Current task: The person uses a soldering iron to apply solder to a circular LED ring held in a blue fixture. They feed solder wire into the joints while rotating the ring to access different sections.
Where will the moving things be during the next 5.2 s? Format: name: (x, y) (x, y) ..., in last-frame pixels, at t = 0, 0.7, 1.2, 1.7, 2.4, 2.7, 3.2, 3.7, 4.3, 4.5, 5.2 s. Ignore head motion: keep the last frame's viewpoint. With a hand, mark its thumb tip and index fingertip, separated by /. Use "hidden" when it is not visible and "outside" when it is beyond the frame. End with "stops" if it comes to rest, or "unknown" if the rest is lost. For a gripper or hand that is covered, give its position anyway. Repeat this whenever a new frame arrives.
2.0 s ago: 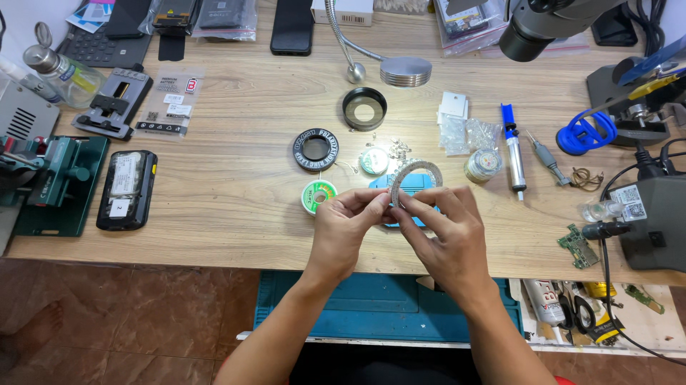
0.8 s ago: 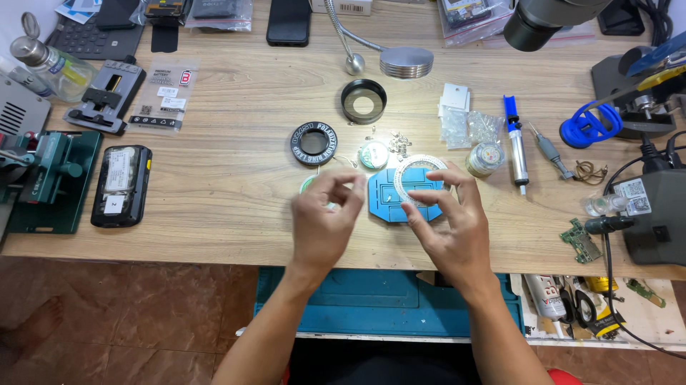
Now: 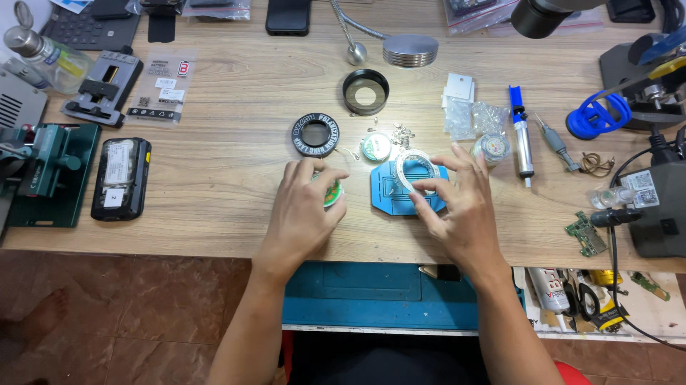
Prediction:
white circular LED ring board: (418, 173) (431, 181) (433, 182) (430, 181) (412, 181) (411, 181) (409, 180) (405, 180) (383, 183) (388, 173) (388, 173)
green-labelled solder wire spool: (331, 192) (322, 192) (322, 192) (322, 192) (322, 192) (322, 192) (325, 195) (328, 209) (321, 217) (278, 239) (214, 303)
small green desoldering wick reel: (375, 147) (375, 147) (375, 147) (382, 147) (330, 122) (272, 95) stops
black ring lamp cover with white lettering: (315, 134) (315, 134) (315, 134) (315, 134) (315, 134) (298, 126) (272, 148) stops
left hand: (339, 198)/(346, 178) (389, 158)/(383, 155) (395, 185)/(386, 181) (389, 157)/(385, 124) (343, 132)/(345, 119) (314, 132)/(308, 129) (333, 206)/(329, 172) (341, 202)/(343, 199) (347, 218)/(349, 212) (299, 236)/(301, 237) (231, 289)/(231, 285)
right hand: (409, 193)/(417, 186) (423, 199)/(430, 191) (428, 198)/(435, 190) (424, 200)/(429, 193) (401, 202)/(408, 195) (399, 201)/(407, 195) (397, 198)/(407, 193) (393, 205)/(403, 192) (370, 208)/(375, 205) (394, 194)/(393, 188) (489, 123)/(495, 118)

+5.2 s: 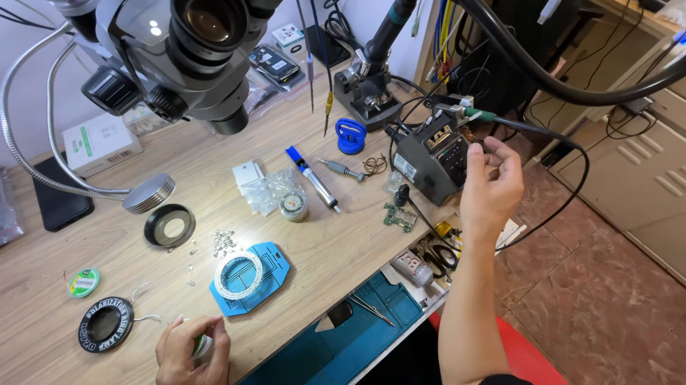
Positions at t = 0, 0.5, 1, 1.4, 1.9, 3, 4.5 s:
green-labelled solder wire spool: (199, 342) (201, 340) (280, 251) (310, 219) hidden (297, 219) (297, 218)
soldering iron with green grip: (491, 119) (481, 118) (412, 240) (424, 222) (409, 224) (411, 234) (411, 232)
left hand: (219, 322)/(218, 318) (221, 319)/(219, 316) (304, 240)/(304, 236) (351, 224)/(351, 222) (349, 223)/(348, 220) (355, 224)/(353, 222) (355, 222)/(356, 219)
right hand: (479, 149)/(485, 143) (486, 113)/(480, 123) (400, 237)/(403, 226) (414, 217)/(413, 209) (397, 227)/(392, 212) (398, 227)/(402, 222) (399, 226)/(401, 223)

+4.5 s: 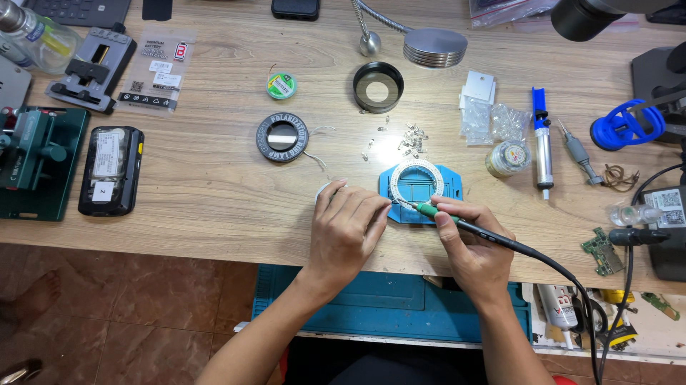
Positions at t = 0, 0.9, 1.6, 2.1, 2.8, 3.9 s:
white circular LED ring board: (417, 184) (417, 184) (427, 192) (427, 193) (428, 195) (423, 191)
soldering iron with green grip: (450, 219) (444, 204) (436, 211) (465, 240) (461, 239) (452, 236)
left hand: (387, 204)/(387, 201) (375, 202)/(367, 206) (404, 205)/(398, 178) (408, 208)/(403, 180) (405, 209)/(408, 177) (399, 200)/(401, 177)
right hand: (435, 212)/(437, 208) (438, 210)/(434, 190) (419, 214)/(428, 198) (455, 241)/(464, 238) (453, 238)/(460, 235) (445, 237)/(447, 231)

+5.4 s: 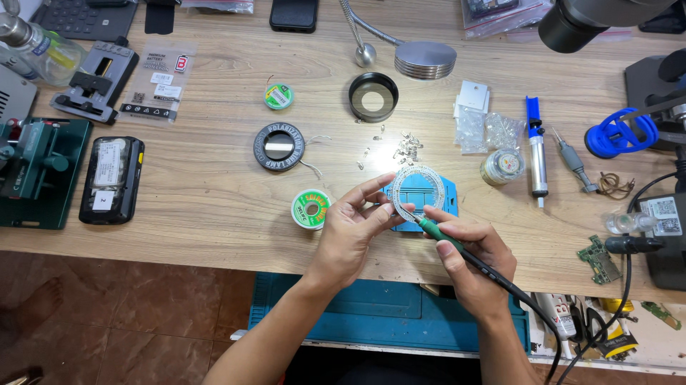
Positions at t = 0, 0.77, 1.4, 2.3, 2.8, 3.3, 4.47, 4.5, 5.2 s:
soldering iron with green grip: (448, 242) (446, 240) (445, 241) (468, 214) (475, 225) (457, 238) (447, 237) stops
left hand: (393, 206)/(393, 174) (393, 206)/(393, 175) (392, 207)/(394, 175) (392, 185)/(399, 167) (401, 205)/(398, 176) (400, 204)/(399, 174) (395, 202)/(398, 174) stops
right hand: (441, 243)/(444, 234) (440, 241)/(442, 232) (440, 242)/(439, 234) (433, 213)/(440, 215) (472, 231)/(478, 191) (442, 236)/(450, 232) (434, 239)/(443, 229) (435, 239)/(443, 230) (430, 244)/(437, 232)

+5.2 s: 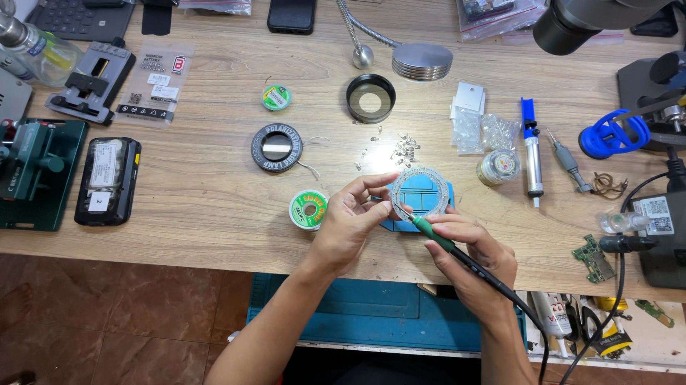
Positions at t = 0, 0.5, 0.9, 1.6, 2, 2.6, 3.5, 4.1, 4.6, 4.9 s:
white circular LED ring board: (419, 195) (420, 195) (421, 195) (437, 188) (424, 194) (429, 201) stops
soldering iron with green grip: (442, 242) (440, 245) (469, 230) (471, 210) (453, 222) (456, 246) (449, 251) stops
left hand: (393, 203)/(396, 174) (394, 204)/(398, 178) (390, 200)/(400, 175) (405, 195)/(407, 173) (402, 210)/(397, 191) (400, 207)/(403, 186) (402, 210)/(400, 187) (406, 213)/(405, 188) stops
right hand: (428, 244)/(435, 232) (428, 244)/(437, 235) (460, 234)/(463, 215) (435, 212)/(451, 204) (430, 228)/(436, 203) (444, 244)/(452, 239) (437, 251)/(449, 249) stops

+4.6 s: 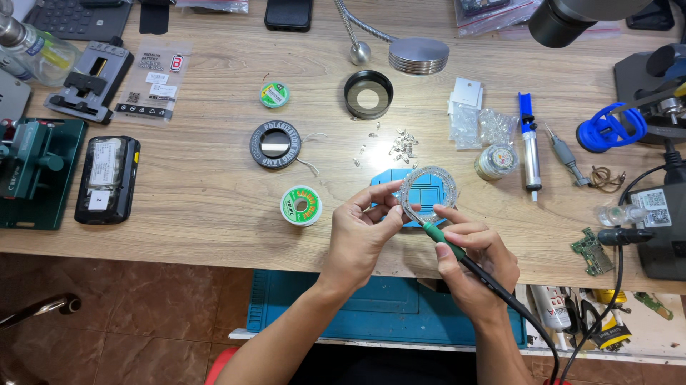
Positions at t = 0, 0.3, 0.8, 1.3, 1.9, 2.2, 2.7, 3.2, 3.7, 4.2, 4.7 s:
white circular LED ring board: (429, 194) (427, 194) (428, 197) (412, 194) (422, 196) (426, 197) (427, 197) stops
soldering iron with green grip: (449, 247) (448, 248) (451, 245) (462, 239) (459, 248) stops
left hand: (404, 209)/(403, 184) (404, 209)/(402, 184) (403, 212)/(404, 183) (399, 208)/(389, 175) (410, 206)/(405, 176) stops
right hand: (440, 243)/(449, 243) (440, 243)/(450, 243) (443, 240)/(452, 242) (455, 242)/(460, 233) (446, 246)/(457, 238) (445, 244)/(455, 235) stops

